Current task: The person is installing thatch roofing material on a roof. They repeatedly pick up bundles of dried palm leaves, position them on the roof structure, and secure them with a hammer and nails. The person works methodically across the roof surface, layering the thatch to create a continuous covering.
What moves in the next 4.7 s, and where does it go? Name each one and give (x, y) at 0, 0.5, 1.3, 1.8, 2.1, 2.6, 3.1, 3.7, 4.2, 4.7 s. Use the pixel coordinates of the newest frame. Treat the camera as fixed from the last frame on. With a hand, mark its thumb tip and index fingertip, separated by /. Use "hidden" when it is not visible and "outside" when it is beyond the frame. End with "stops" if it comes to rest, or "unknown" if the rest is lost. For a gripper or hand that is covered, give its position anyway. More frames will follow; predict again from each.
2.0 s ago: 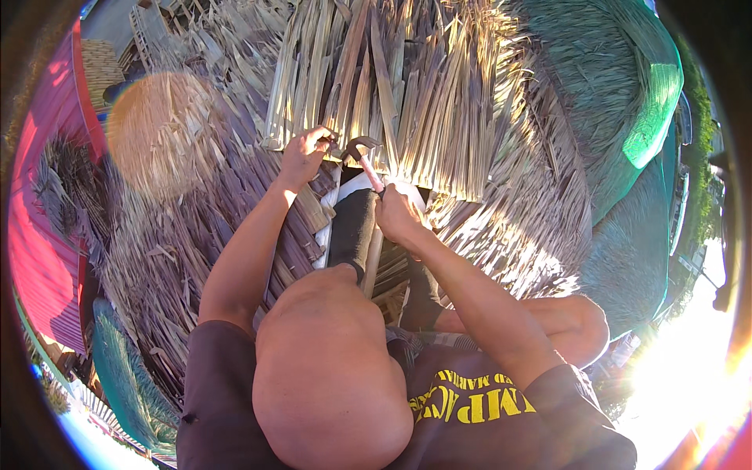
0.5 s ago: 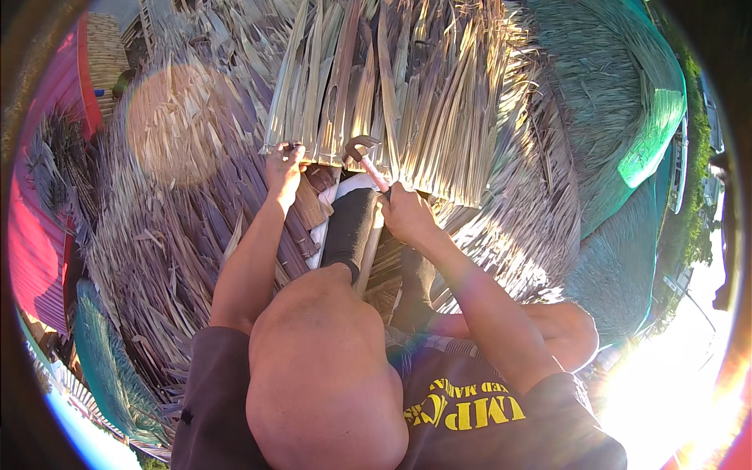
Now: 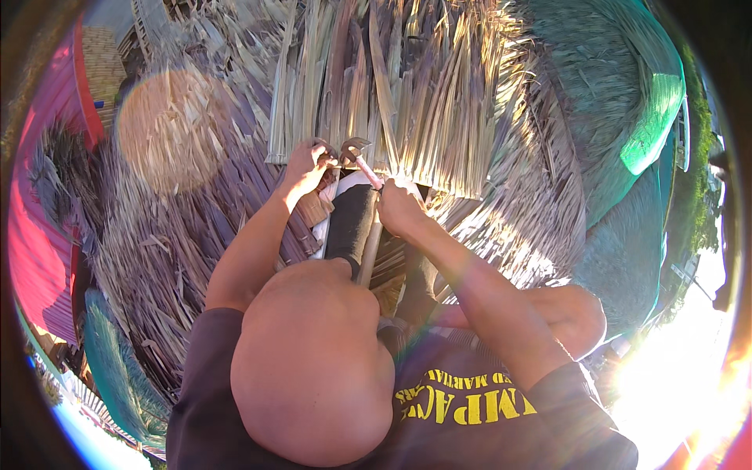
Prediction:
claw hammer: (367, 169) (358, 170) (371, 158) (352, 167) (353, 173) (344, 125) (373, 156) (380, 139) (393, 86) (58, 184)
left hand: (330, 159)/(325, 150) (333, 164)/(329, 155) (333, 165)/(333, 156) (335, 168)/(333, 159) (334, 169)/(330, 160) (315, 161)/(322, 143) (312, 161)/(321, 143) (314, 160)/(323, 143) (374, 118)/(372, 96) (112, 263)/(99, 223)
right hand: (379, 199)/(391, 193) (370, 197)/(381, 190) (375, 201)/(379, 183) (366, 200)/(378, 191) (362, 199)/(375, 194) (361, 175)/(371, 164) (368, 185)/(379, 175) (376, 164)/(386, 169) (374, 103)/(382, 110) (71, 230)/(111, 197)

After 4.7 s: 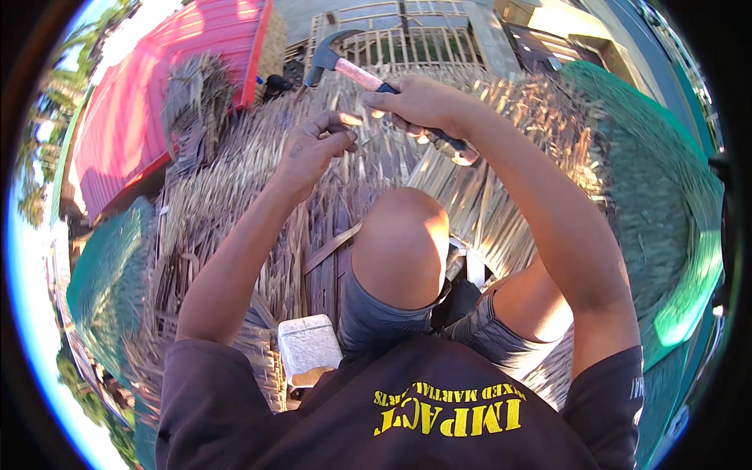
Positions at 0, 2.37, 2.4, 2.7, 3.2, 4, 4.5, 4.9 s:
claw hammer: (382, 89) (256, 363) (257, 364) (273, 342) (293, 346) (307, 329) (321, 307) (291, 290)
bundle of thatch panels: hidden (217, 384) (223, 388) (231, 384) (196, 360) (216, 325) (223, 323) (230, 321)
left hand: (350, 142)/(356, 124) (227, 372)/(185, 350) (233, 369)/(188, 352) (242, 374)/(213, 346) (220, 345)/(192, 292) (243, 328)/(215, 277) (248, 321)/(220, 268) (253, 319)/(222, 267)
right hand: (368, 107)/(394, 120) (220, 348)/(221, 363) (222, 345)/(221, 362) (255, 344)/(275, 347) (254, 353)/(268, 358) (262, 309)/(266, 314) (292, 318)/(305, 322) (288, 293)/(288, 289)

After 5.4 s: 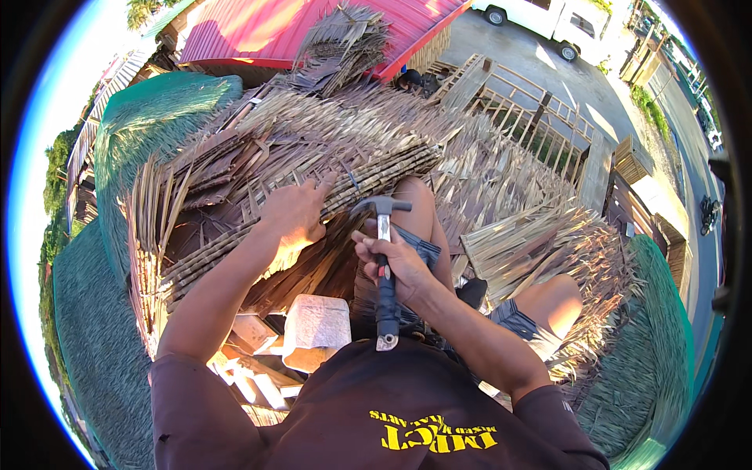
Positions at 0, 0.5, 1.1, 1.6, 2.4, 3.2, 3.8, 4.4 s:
claw hammer: (384, 258) (413, 222) (440, 194) (393, 203) (278, 171) (250, 188) (289, 192) (285, 203)
bundle of thatch panels: (296, 211) (302, 205) (298, 207) (304, 212) (169, 197) (134, 185) (169, 152) (175, 151)
reddish stack of thatch panels: hidden hidden hidden hidden hidden (138, 274) (123, 246) (132, 268)
left hand: (320, 232)/(330, 174) (315, 224)/(325, 167) (321, 227)/(328, 170) (326, 229)/(329, 173) (146, 228)/(154, 150) (155, 290)/(180, 289) (118, 281)/(120, 272) (146, 228)/(152, 226)
right hand: (368, 233)/(365, 224) (395, 233)/(409, 216) (422, 169)/(421, 184) (375, 194)/(382, 205) (285, 160)/(256, 121) (247, 197)/(239, 154) (282, 203)/(284, 160) (277, 214)/(283, 177)

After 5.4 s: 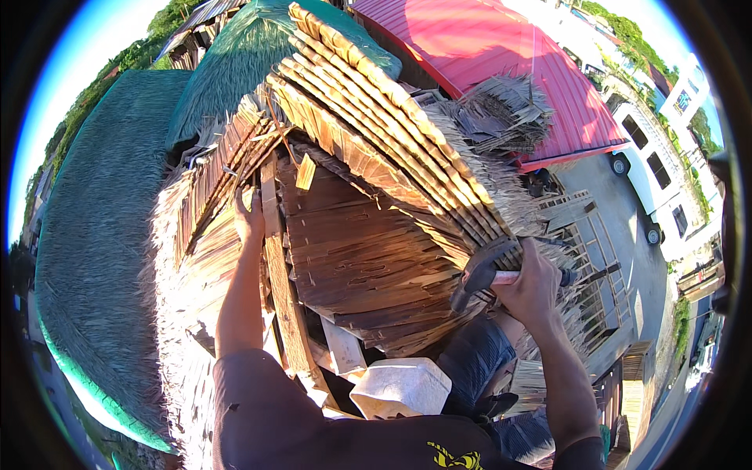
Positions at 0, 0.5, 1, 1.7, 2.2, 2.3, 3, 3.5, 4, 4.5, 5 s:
claw hammer: (508, 277) (465, 134) (343, 239) (344, 229) (333, 235) (334, 236) (361, 238) (404, 243) (374, 240) (390, 217) (384, 246)
bundle of thatch panels: (394, 147) (299, 63) (272, 227) (269, 216) (289, 200) (290, 191) (318, 166) (316, 155) (299, 178) (316, 182) (316, 186)
reddish stack of thatch panels: (226, 170) (213, 183) hidden hidden hidden hidden hidden hidden hidden hidden hidden
left hand: (257, 197)/(236, 190) (305, 240)/(271, 216) (311, 266)/(278, 238) (306, 267)/(282, 229) (301, 281)/(284, 238) (301, 281)/(285, 237) unknown
right hand: (491, 278)/(516, 242) (451, 131)/(462, 73) (306, 272)/(290, 235) (308, 258)/(298, 214) (305, 243)/(294, 220) (309, 246)/(298, 216) (335, 233)/(333, 220) (380, 240)/(375, 216) (356, 236)/(346, 220) (371, 211)/(379, 208) (359, 226)/(368, 226)

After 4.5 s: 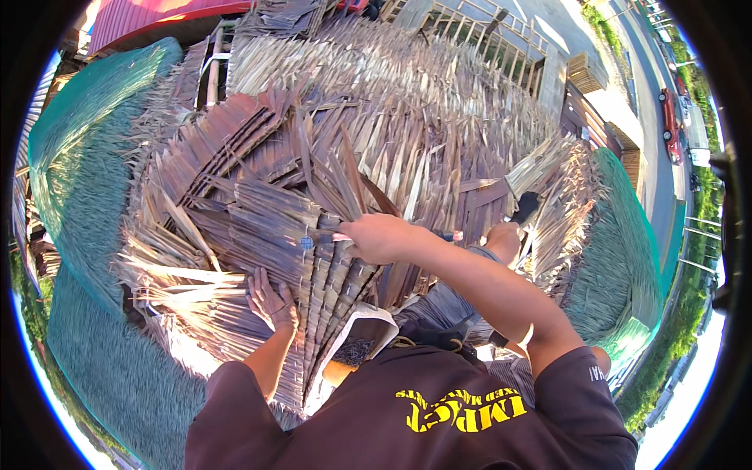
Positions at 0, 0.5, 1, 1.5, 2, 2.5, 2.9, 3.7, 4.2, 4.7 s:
claw hammer: (367, 237) (381, 253) (380, 262) (437, 291) (421, 300) (445, 286) (440, 308) (473, 288) (472, 269) (447, 276)
bundle of thatch panels: (282, 264) (283, 262) (278, 262) (289, 307) stops
brown thatch panel: hidden hidden hidden hidden hidden hidden hidden hidden (252, 306) (237, 308)
left hand: (282, 284)/(261, 268) (278, 284)/(259, 268) (279, 280)/(259, 265) (255, 279)/(246, 267) (348, 346)/(346, 334) (358, 355)/(357, 349) (383, 326)/(394, 320) (433, 313)/(440, 315) (299, 284)/(292, 279) (282, 284)/(273, 277)
right hand: (354, 252)/(349, 236) (354, 264)/(354, 250) (366, 274)/(374, 260) (434, 298)/(428, 278) (408, 313)/(403, 289) (436, 301)/(438, 298) (418, 346)/(419, 325) (451, 310)/(452, 306) (450, 293)/(450, 294) (430, 303)/(433, 299)

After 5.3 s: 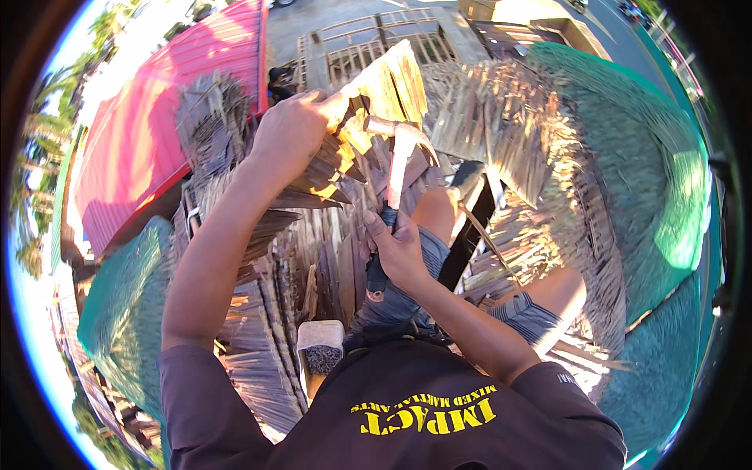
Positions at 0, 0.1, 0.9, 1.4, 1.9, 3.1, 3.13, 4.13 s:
claw hammer: (392, 200) (447, 194) (521, 226) (512, 215) (513, 214) (527, 198) (530, 199) (530, 184)
brown thatch panel: (329, 147) (411, 122) (513, 146) (515, 150) (525, 150) stops
left hand: (318, 121)/(336, 104) (408, 87)/(430, 72) (455, 150)/(450, 147) (457, 155)/(454, 153) (503, 194)/(503, 189) (500, 189)/(504, 184) (500, 189)/(504, 184) (509, 178)/(509, 182)
right hand: (368, 214)/(368, 221) (428, 188)/(428, 197) (512, 221)/(507, 229) (507, 216)/(509, 224) (508, 219)/(510, 226) (516, 202)/(518, 209) (519, 202)/(521, 208) (520, 175)/(516, 182)

